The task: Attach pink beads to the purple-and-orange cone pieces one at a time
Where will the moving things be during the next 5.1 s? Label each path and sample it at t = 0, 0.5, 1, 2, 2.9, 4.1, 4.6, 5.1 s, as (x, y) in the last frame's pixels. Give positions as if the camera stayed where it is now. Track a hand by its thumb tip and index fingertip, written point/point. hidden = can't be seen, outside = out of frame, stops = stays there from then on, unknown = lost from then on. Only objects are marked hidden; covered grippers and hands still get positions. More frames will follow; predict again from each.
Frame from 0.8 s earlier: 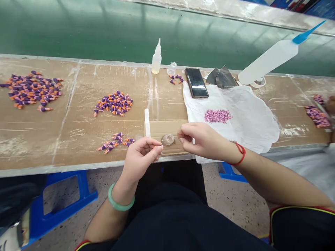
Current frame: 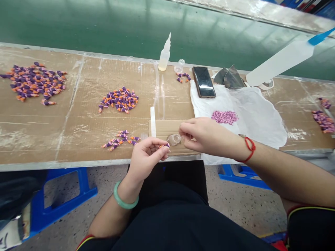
purple-and-orange cone piece: (167, 146) (185, 162) (201, 171) (200, 163) hidden hidden hidden hidden
small pink bead: (189, 150) (191, 160) (203, 169) (203, 162) hidden hidden hidden hidden
small pink bead: hidden hidden hidden hidden hidden hidden (232, 145) (228, 153)
left hand: (173, 149)/(167, 147) (193, 169)/(183, 162) (211, 179)/(196, 170) (210, 169)/(199, 162) (102, 109)/(96, 112) unknown
right hand: (185, 137)/(189, 140) (189, 164)/(200, 167) (205, 172)/(212, 177) (218, 157)/(213, 162) (221, 134)/(214, 138) (233, 124)/(232, 126) (235, 141)/(237, 149) (234, 151)/(233, 160)

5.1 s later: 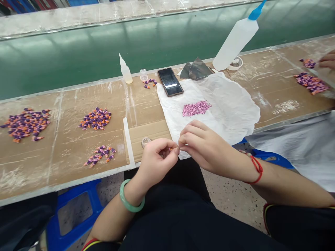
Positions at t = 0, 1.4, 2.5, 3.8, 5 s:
purple-and-orange cone piece: hidden (141, 157) (128, 162) (138, 166) hidden
small pink bead: (180, 147) hidden (136, 157) (143, 163) hidden
left hand: (178, 149)/(178, 156) (142, 158)/(142, 158) (129, 165)/(128, 159) (141, 170)/(139, 165) (84, 132)/(84, 133)
right hand: (184, 144)/(184, 153) (153, 138)/(154, 140) (133, 161)/(143, 160) (147, 164)/(150, 170) (185, 123)/(185, 127)

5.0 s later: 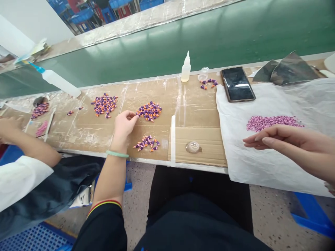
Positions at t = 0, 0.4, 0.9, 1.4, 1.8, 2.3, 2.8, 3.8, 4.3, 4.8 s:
purple-and-orange cone piece: hidden (138, 114) (163, 137) (187, 159) (190, 164) (193, 167) hidden hidden hidden hidden
small pink bead: hidden hidden hidden hidden hidden hidden (249, 165) (242, 171) (238, 174) (227, 173)
left hand: (138, 119)/(137, 119) (139, 117)/(138, 115) (167, 140)/(161, 135) (188, 155)/(182, 159) (191, 159)/(186, 164) (192, 161)/(190, 168) (237, 165)/(239, 171) (232, 173)/(241, 180) (231, 174)/(234, 184) (217, 170)/(217, 179)
right hand: (257, 139)/(251, 142) (277, 140)/(266, 143) (281, 134)/(276, 137) (263, 130)/(263, 134) (262, 130)/(262, 134) (258, 131)/(259, 136) (253, 160)/(256, 170) (242, 173)/(254, 189) (246, 176)/(253, 192) (234, 171)/(241, 184)

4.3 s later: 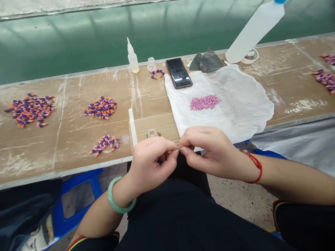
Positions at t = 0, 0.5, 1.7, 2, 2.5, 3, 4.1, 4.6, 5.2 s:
purple-and-orange cone piece: hidden hidden (137, 147) (141, 148) (147, 149) (148, 149) hidden hidden hidden
small pink bead: (179, 148) (172, 150) (150, 135) (149, 144) (152, 148) (152, 148) hidden hidden hidden
left hand: (175, 149)/(178, 157) (165, 150)/(166, 158) (142, 148)/(138, 148) (146, 151)/(141, 150) (151, 154)/(146, 152) (152, 153)/(147, 153) (104, 123)/(107, 122) (106, 125)/(111, 125) (107, 127)/(106, 129)
right hand: (184, 147)/(189, 158) (177, 146)/(182, 155) (150, 136)/(156, 139) (146, 145)/(152, 150) (152, 149)/(155, 154) (156, 149)/(156, 156) (185, 121)/(182, 128) unknown

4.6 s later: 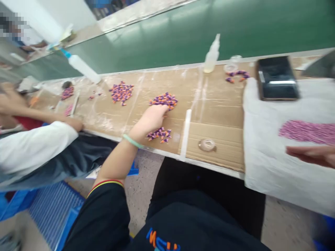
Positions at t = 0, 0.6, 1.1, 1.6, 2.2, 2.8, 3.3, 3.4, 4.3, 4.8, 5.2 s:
purple-and-orange cone piece: hidden (161, 124) (199, 155) (199, 162) (217, 170) hidden hidden hidden hidden (219, 168) (196, 166)
small pink bead: hidden hidden hidden hidden hidden (251, 166) (252, 169) (252, 170) (252, 177) (238, 160) (228, 161)
left hand: (157, 117)/(160, 118) (163, 121)/(161, 122) (201, 152)/(194, 153) (201, 158)/(194, 160) (218, 166)/(215, 172) (245, 167)/(246, 175) (248, 181)/(255, 189) (248, 180)/(255, 188) (243, 175)/(241, 187) (219, 166)/(218, 169) (201, 167)/(194, 168)

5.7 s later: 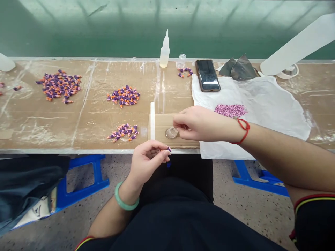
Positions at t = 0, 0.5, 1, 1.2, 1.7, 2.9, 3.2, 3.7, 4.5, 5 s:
purple-and-orange cone piece: (169, 150) (176, 151) (179, 153) (179, 153) (182, 151) hidden hidden hidden hidden hidden
purple-and-orange cone piece: hidden hidden hidden hidden hidden hidden (135, 108) (150, 130) (219, 151) (217, 158)
small pink bead: (189, 146) (181, 149) (183, 152) (183, 152) (186, 150) hidden hidden hidden hidden hidden
small pink bead: hidden hidden hidden hidden hidden hidden hidden hidden (226, 131) (221, 139)
left hand: (173, 150)/(168, 151) (178, 155)/(175, 152) (181, 157)/(179, 154) (181, 157)/(178, 154) (184, 156)/(185, 153) (125, 106)/(127, 107) (135, 106)/(134, 108) (149, 131)/(146, 133) (225, 146)/(224, 132) (225, 150)/(220, 141)
right hand: (178, 131)/(188, 132) (180, 151)/(184, 155) (185, 152)/(189, 157) (186, 154)/(190, 160) (192, 148)/(192, 155) (231, 123)/(224, 128) (246, 118)/(240, 120) (222, 115)/(222, 119) (228, 132)/(229, 138) (223, 138)/(225, 143)

